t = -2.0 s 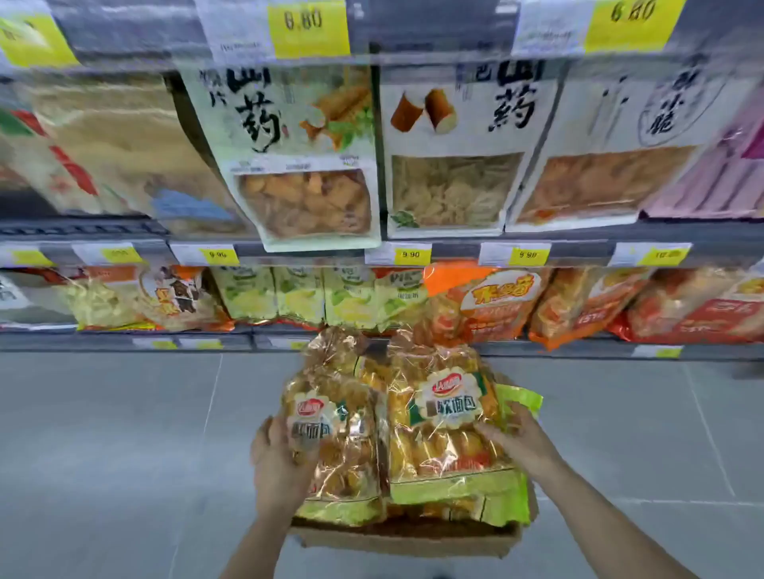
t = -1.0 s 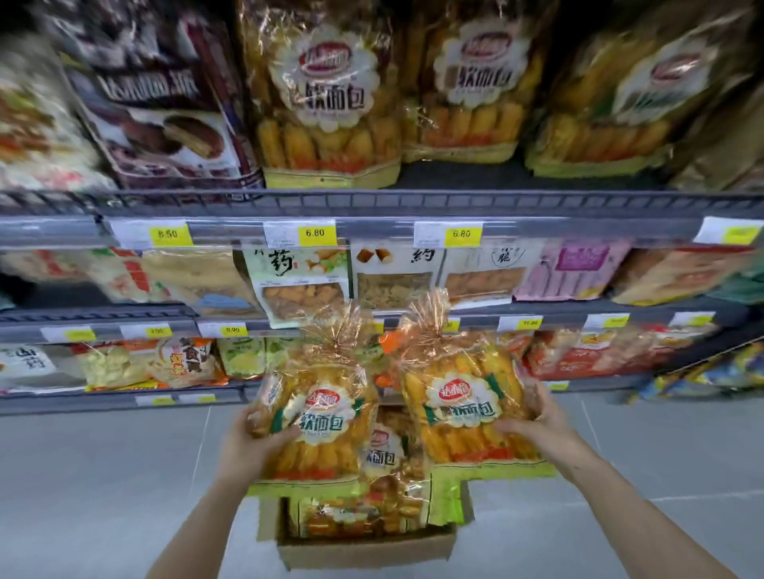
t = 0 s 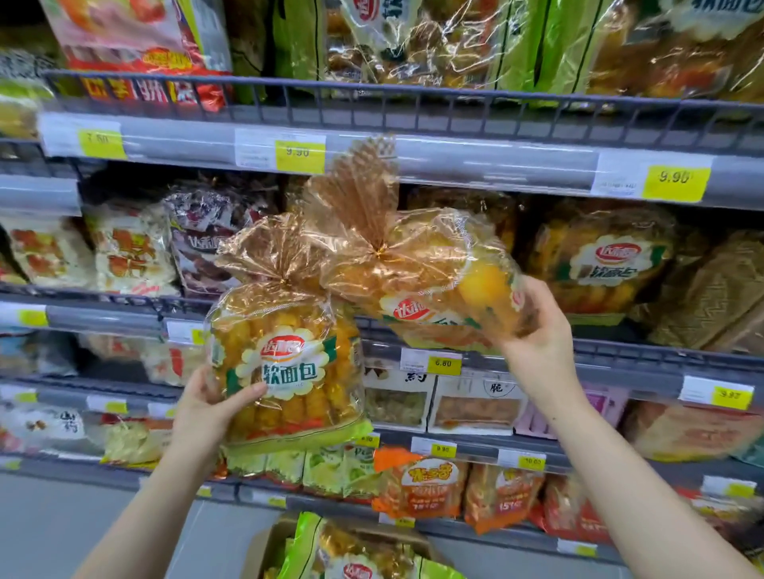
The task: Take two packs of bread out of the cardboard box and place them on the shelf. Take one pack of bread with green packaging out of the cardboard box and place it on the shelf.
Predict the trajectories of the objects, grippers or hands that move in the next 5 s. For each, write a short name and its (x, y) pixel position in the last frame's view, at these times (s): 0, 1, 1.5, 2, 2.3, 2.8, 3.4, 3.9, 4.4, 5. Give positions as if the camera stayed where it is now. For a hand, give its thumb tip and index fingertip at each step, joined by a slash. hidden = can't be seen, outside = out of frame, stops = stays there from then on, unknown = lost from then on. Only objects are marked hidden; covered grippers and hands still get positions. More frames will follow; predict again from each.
tied bag of soft bread: (418, 275) (457, 258) (449, 266) stops
tied bag of soft bread: (286, 364) (326, 375) (481, 400) (656, 273) (628, 268) (594, 282) (599, 280) (622, 283) (605, 290) (605, 290)
left hand: (264, 386)/(230, 351) (306, 397)/(286, 365) (449, 426)/(426, 371) (535, 340)/(504, 291) (476, 371)/(471, 323) (481, 392)/(475, 330) (578, 364)/(554, 284) (602, 371)/(593, 299) (370, 503)/(363, 457) outside/(276, 545)
right hand: (467, 316)/(490, 275) (472, 273)/(516, 253) (495, 479)/(527, 410) (644, 331)/(687, 301) (620, 304)/(646, 288) (603, 310)/(629, 289) (616, 330)/(656, 295) (646, 325)/(687, 284) (514, 505)/(523, 474) outside

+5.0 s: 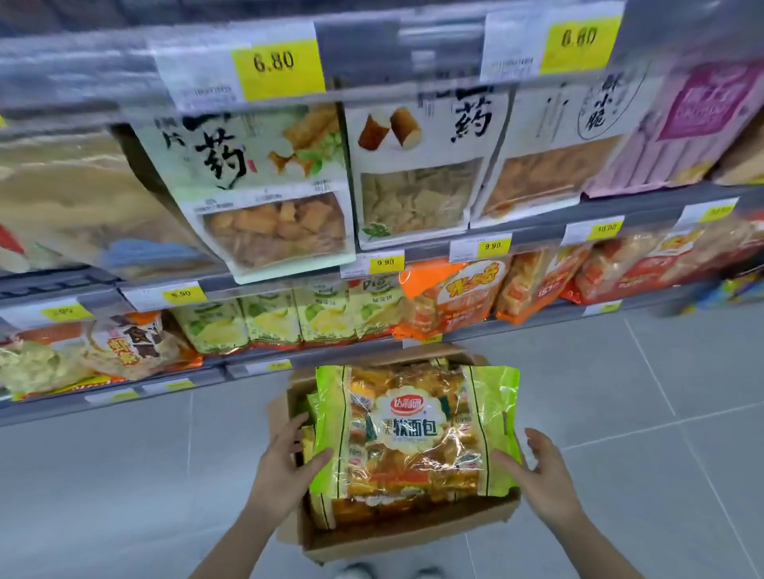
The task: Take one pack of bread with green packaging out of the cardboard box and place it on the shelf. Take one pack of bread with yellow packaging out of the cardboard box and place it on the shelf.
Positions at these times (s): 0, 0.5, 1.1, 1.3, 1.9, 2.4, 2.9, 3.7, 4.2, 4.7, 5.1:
green-edged bread pack: (412, 430) (413, 435) (430, 400) (459, 317) hidden hidden outside outside stops
yellow-edged bread pack: (388, 511) (388, 511) (388, 511) (388, 511) (388, 511) (388, 511) (388, 511) (388, 511) (388, 511) (387, 460) (392, 455)
left hand: (333, 452)/(311, 415) (370, 432)/(338, 428) (347, 408)/(260, 363) (284, 309)/(28, 197) unknown
right hand: (495, 456)/(511, 429) (461, 439)/(481, 427) (559, 427)/(556, 390) outside unknown

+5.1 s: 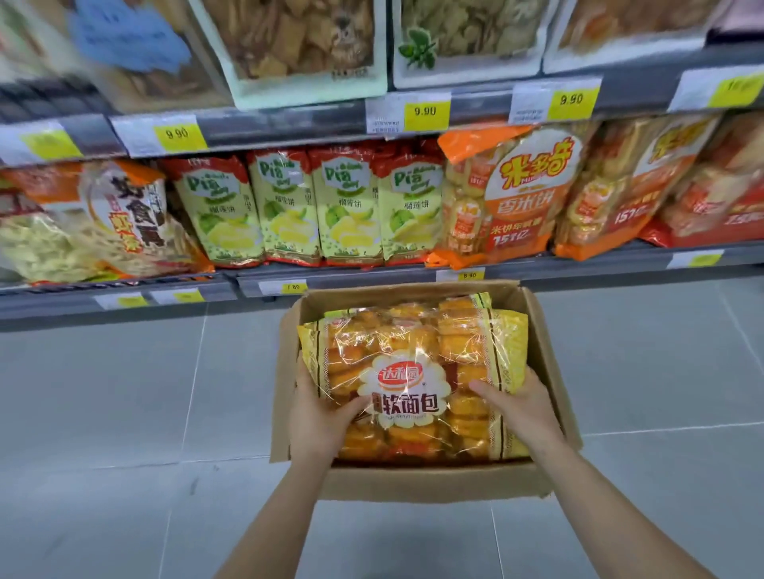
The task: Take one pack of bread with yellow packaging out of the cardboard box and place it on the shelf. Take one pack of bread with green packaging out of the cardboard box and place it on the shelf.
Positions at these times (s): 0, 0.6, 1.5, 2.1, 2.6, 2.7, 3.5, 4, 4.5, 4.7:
green-edged bread pack: (411, 310) (411, 310) (411, 310) (411, 310) (411, 310) (411, 310) (411, 310) (411, 310) (408, 348) (404, 351)

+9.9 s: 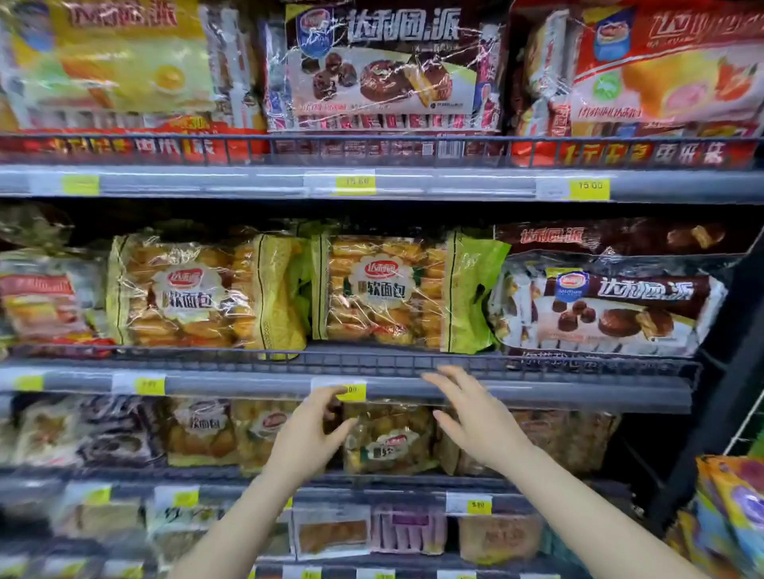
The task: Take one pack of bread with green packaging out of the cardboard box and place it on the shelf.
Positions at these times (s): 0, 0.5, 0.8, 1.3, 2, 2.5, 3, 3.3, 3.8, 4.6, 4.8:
green-edged bread pack: hidden outside outside outside outside outside outside outside hidden outside (443, 454)
left hand: (354, 419)/(346, 390) outside outside outside outside outside outside outside unknown
right hand: (432, 403)/(422, 366) outside outside outside outside outside outside outside unknown

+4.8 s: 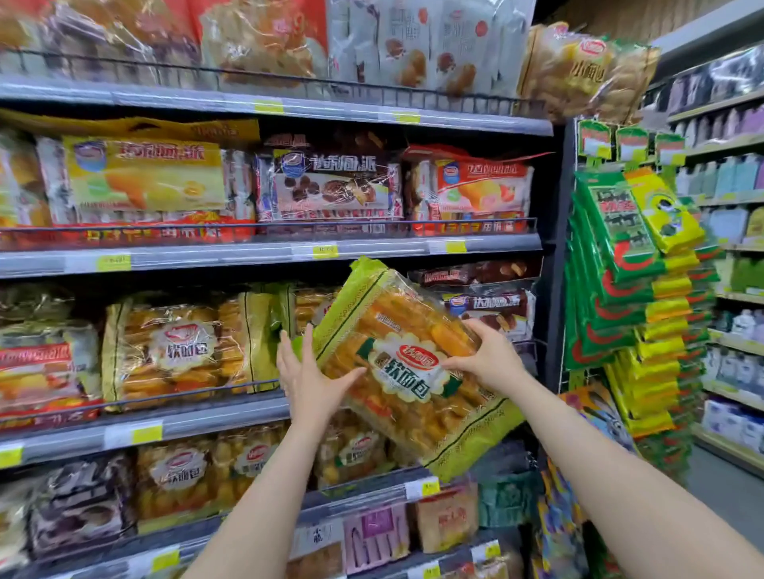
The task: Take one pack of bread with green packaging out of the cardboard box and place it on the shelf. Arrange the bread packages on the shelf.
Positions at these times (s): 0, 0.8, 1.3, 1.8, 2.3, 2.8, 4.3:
green-edged bread pack: (412, 368) (343, 321) (346, 318) (349, 323) (348, 323) (348, 322) (325, 315)
left hand: (365, 363)/(307, 320) (307, 325)/(286, 344) (312, 331)/(267, 331) (336, 354)/(295, 330) (342, 356)/(304, 322) (339, 356)/(303, 316) (205, 349)/(167, 307)
right hand: (434, 361)/(455, 318) (349, 302)/(343, 274) (387, 336)/(394, 307) (391, 349)/(400, 314) (389, 348)/(396, 308) (388, 351)/(395, 313) (222, 348)/(265, 298)

